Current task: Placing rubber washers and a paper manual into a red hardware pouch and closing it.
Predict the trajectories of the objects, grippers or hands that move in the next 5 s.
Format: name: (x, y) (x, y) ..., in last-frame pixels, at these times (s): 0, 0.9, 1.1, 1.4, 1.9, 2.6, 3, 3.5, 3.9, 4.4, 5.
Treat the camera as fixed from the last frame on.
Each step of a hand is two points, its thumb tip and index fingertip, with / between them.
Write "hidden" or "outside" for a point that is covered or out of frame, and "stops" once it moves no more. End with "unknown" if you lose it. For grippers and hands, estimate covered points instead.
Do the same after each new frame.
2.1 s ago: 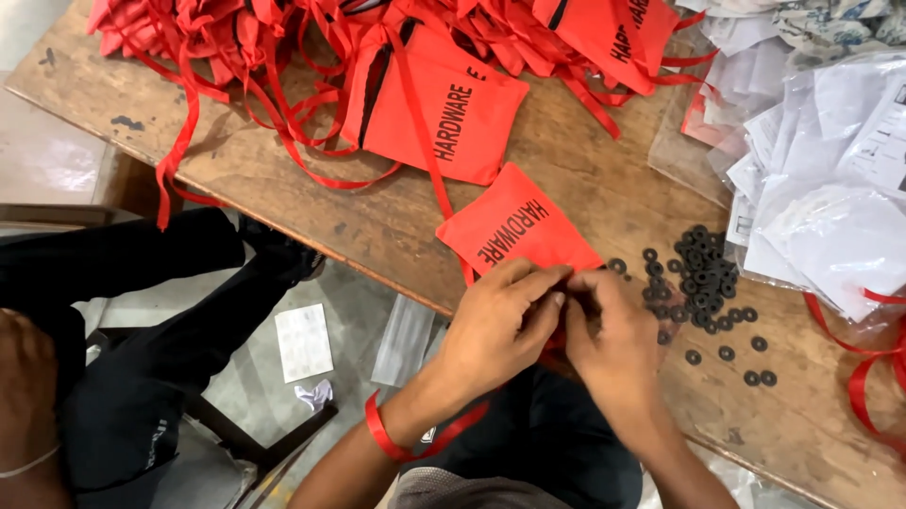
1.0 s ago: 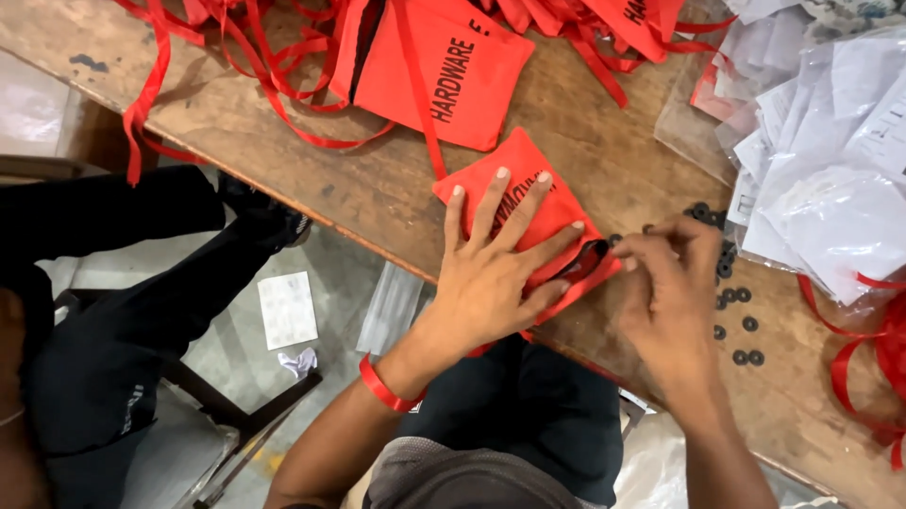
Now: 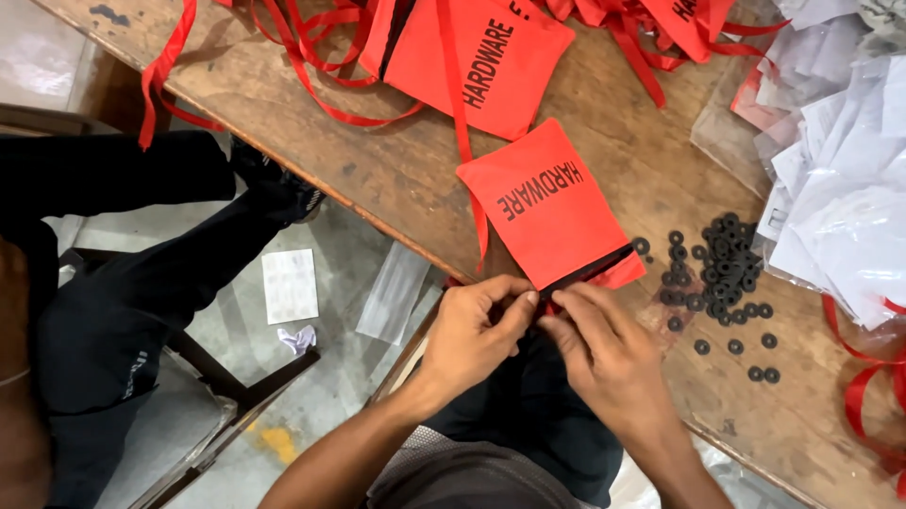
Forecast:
red hardware pouch: (548, 209) (557, 223) (558, 222) (562, 213) (563, 205) hidden outside outside outside outside hidden
left hand: (533, 298)/(540, 298) (531, 313)/(526, 310) (530, 308)/(524, 307) (603, 291)/(618, 260) (594, 288)/(610, 268) (564, 268)/(564, 230) (562, 277)/(568, 244) (575, 269)/(582, 232) (581, 269)/(592, 234) (576, 271)/(586, 237) (570, 275)/(579, 251)
right hand: (551, 317)/(560, 295) (662, 255)/(669, 250) (664, 265)/(665, 263) (656, 279)/(654, 275) (644, 313)/(653, 255) outside outside unknown

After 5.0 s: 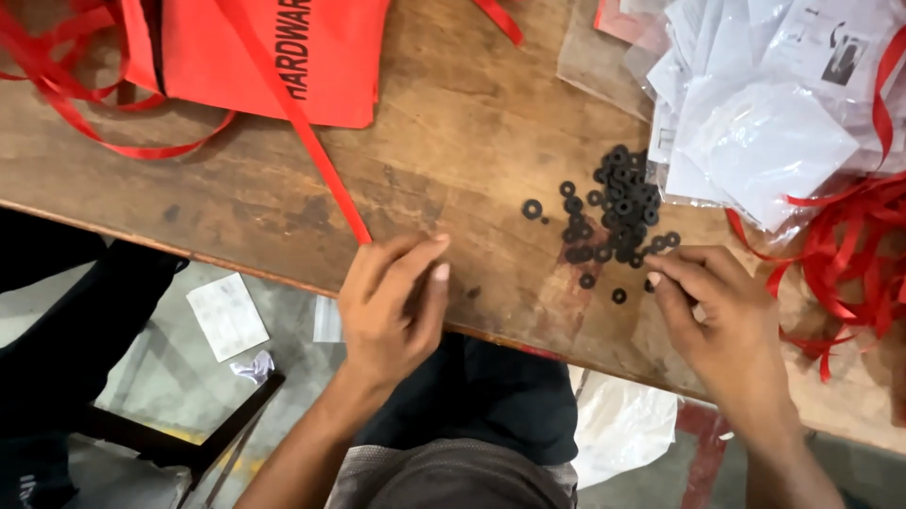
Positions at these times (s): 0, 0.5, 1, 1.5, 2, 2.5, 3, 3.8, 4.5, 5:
black rubber washer: (619, 296) (619, 296) (555, 278) (549, 272) (543, 264) (534, 266) (535, 264) (530, 264) (524, 262) (521, 259)
black rubber washer: hidden hidden hidden hidden (531, 292) (525, 295) (524, 293) (521, 294) (516, 290) (513, 289)
left hand: (443, 265)/(441, 239) (513, 315)/(542, 281) (497, 260)/(556, 249) (467, 251)/(547, 246) (454, 249)/(538, 239) (441, 256)/(529, 242) (438, 257)/(529, 241) (435, 258)/(523, 241) (432, 262)/(518, 238) (425, 262)/(513, 235)
right hand: (655, 282)/(650, 258) (645, 266)/(649, 248) (575, 290)/(571, 266) (595, 256)/(595, 237) (576, 292)/(589, 275) (595, 248)/(602, 223) (607, 231)/(611, 223) (621, 252)/(624, 236) (590, 247)/(580, 225) (609, 257)/(603, 231)

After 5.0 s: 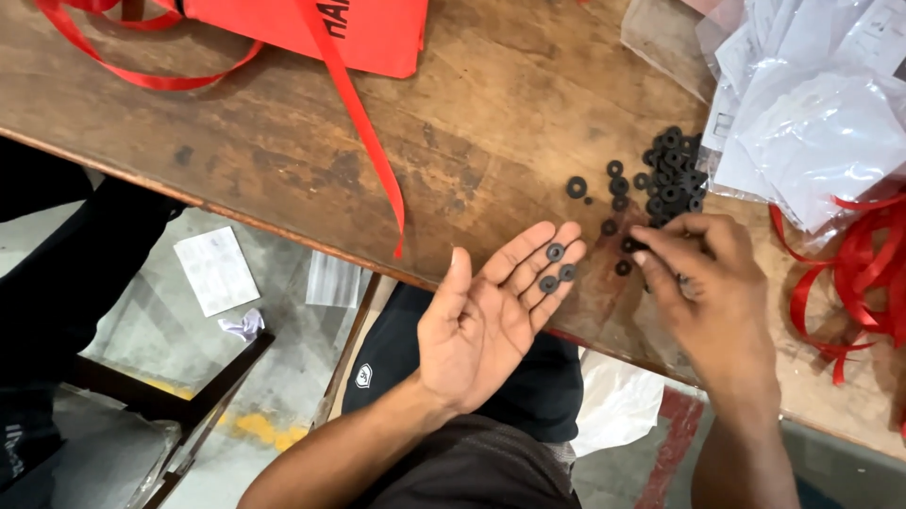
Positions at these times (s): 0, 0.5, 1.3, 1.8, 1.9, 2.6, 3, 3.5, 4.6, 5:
black rubber washer: (555, 252) (548, 255) (512, 251) (528, 249) (524, 244) (527, 231) (535, 229) (544, 235) (543, 227) (539, 235)
black rubber washer: (548, 284) (544, 287) (509, 284) (524, 283) (521, 279) (525, 266) (531, 266) hidden (536, 263) (531, 271)
black rubber washer: (566, 271) (562, 274) (526, 269) (543, 270) (539, 265) (544, 251) (549, 251) hidden (554, 250) (550, 257)
black rubber washer: hidden hidden hidden (487, 318) (483, 315) (490, 300) (494, 299) (500, 301) (497, 296) (492, 304)
left hand: (456, 247)/(551, 225) (454, 248)/(545, 228) (409, 251)/(505, 225) (401, 246)/(526, 221) (389, 241)/(521, 215) (389, 232)/(523, 204) (392, 228)/(526, 201) (404, 221)/(541, 207) (388, 226)/(531, 193) (379, 235)/(526, 199)
right hand: (648, 257)/(645, 228) (617, 260)/(622, 237) (545, 346)/(553, 309) (531, 348)/(519, 321) (567, 348)/(565, 319) (688, 230)/(698, 208) (668, 226)/(675, 208) (535, 278)/(527, 254) (680, 232)/(679, 213) (673, 270)/(684, 255)

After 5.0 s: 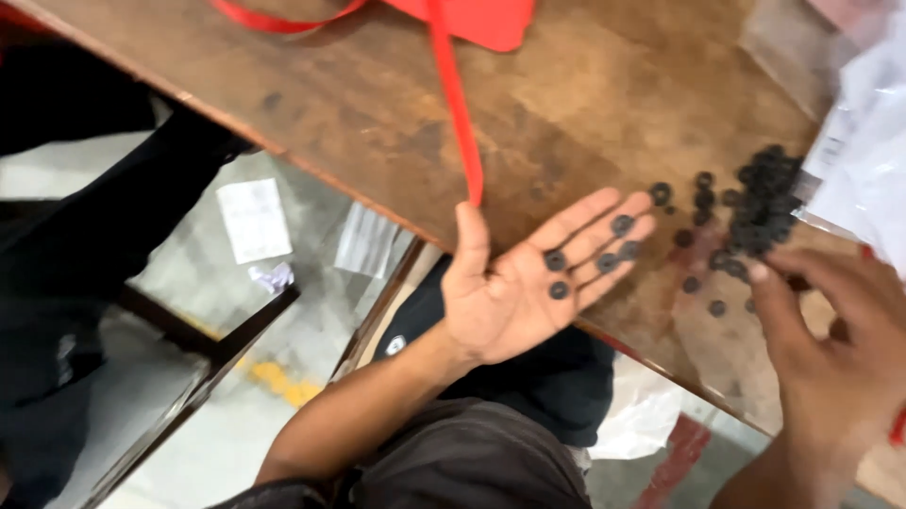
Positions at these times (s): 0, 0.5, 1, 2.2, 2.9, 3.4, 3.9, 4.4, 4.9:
red hardware pouch: (474, 17) (474, 17) (474, 17) (474, 17) (474, 17) (474, 17) (474, 17) (474, 17) outside
black rubber washer: (555, 260) (553, 264) (555, 263) (520, 283) (515, 285) (520, 289) hidden hidden hidden
left hand: (455, 199)/(609, 187) (439, 200)/(620, 189) (443, 202)/(618, 189) (435, 200)/(612, 188) (437, 202)/(610, 190) (442, 202)/(612, 194) (607, 224)/(662, 239) (544, 154)/(561, 74) outside
right hand: (745, 286)/(762, 272) (553, 358)/(541, 331) (559, 291)/(577, 262) (535, 354)/(559, 298) (566, 325)/(603, 263) (602, 297)/(638, 236) (699, 255)/(657, 244) (642, 180)/(608, 163) (654, 178)/(613, 165)

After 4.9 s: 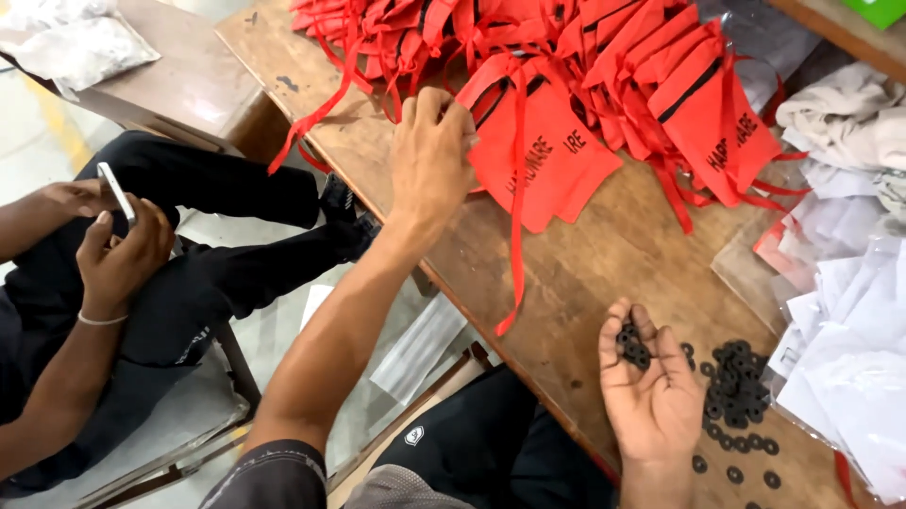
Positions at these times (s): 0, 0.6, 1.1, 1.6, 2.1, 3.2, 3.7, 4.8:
red hardware pouch: (512, 141) (521, 226) (523, 285) (547, 281) (572, 296) (623, 311) (614, 313) (609, 312)
left hand: (473, 145)/(468, 131) (493, 173)/(526, 173) (606, 319)/(623, 294) (601, 322)/(604, 309) (628, 332)/(642, 310) (604, 335)/(615, 310) (601, 329)/(623, 311) (601, 327)/(648, 319)
right hand: (673, 332)/(643, 313) (720, 371)/(684, 347) (736, 378)/(685, 353) (696, 329)/(635, 316) (725, 300)/(633, 288) (782, 350)/(635, 300) (752, 374)/(623, 323) (739, 386)/(615, 333)

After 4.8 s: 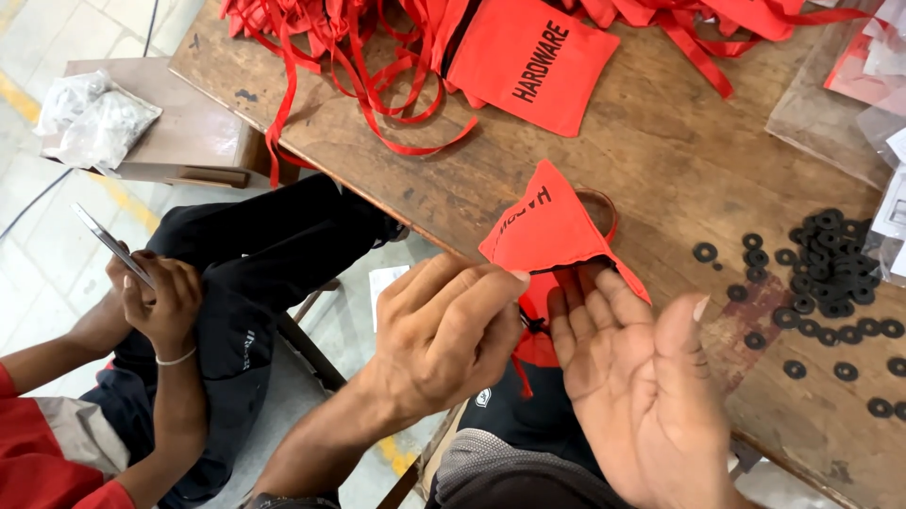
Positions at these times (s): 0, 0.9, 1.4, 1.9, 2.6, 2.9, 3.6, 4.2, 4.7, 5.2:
red hardware pouch: (559, 252) (552, 279) (517, 223) (534, 252) (513, 241) (518, 238) (568, 207) (559, 219) (545, 195) (545, 195)
paper manual in plastic sleeve: outside outside outside outside outside outside outside outside (826, 312) (660, 306)
left hand: (505, 284)/(511, 267) (519, 282)/(513, 233) (562, 292)/(592, 244) (487, 244)/(524, 198) (485, 237)/(484, 200) (485, 238)/(479, 209) (588, 244)/(591, 222) (594, 256)/(595, 233) (658, 304)/(651, 220) (615, 272)/(619, 231)
right hand: (708, 302)/(591, 270) (595, 347)/(609, 299) (533, 298)/(547, 274) (529, 290)/(532, 253) (535, 289)/(523, 255) (541, 288)/(533, 254) (778, 329)/(798, 296) outside outside outside

